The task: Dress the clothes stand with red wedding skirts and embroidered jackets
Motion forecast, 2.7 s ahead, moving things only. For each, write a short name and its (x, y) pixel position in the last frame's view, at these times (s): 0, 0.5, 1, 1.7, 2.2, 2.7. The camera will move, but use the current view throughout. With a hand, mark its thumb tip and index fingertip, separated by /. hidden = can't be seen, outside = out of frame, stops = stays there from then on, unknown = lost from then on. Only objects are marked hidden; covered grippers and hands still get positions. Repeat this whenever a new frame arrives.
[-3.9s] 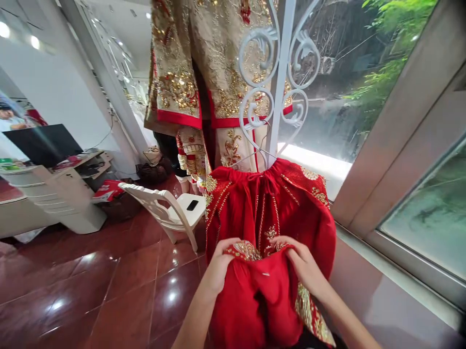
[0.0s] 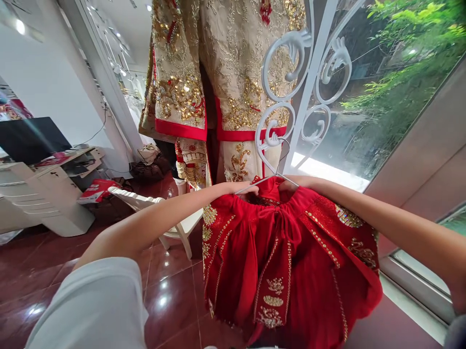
red pleated wedding skirt with gold embroidery: (288, 260) (283, 258) (283, 261) (289, 255) (286, 255) (273, 257)
right hand: (274, 194)/(267, 194) (307, 193)/(312, 194) (316, 193)/(315, 200) (315, 183)/(313, 186) unknown

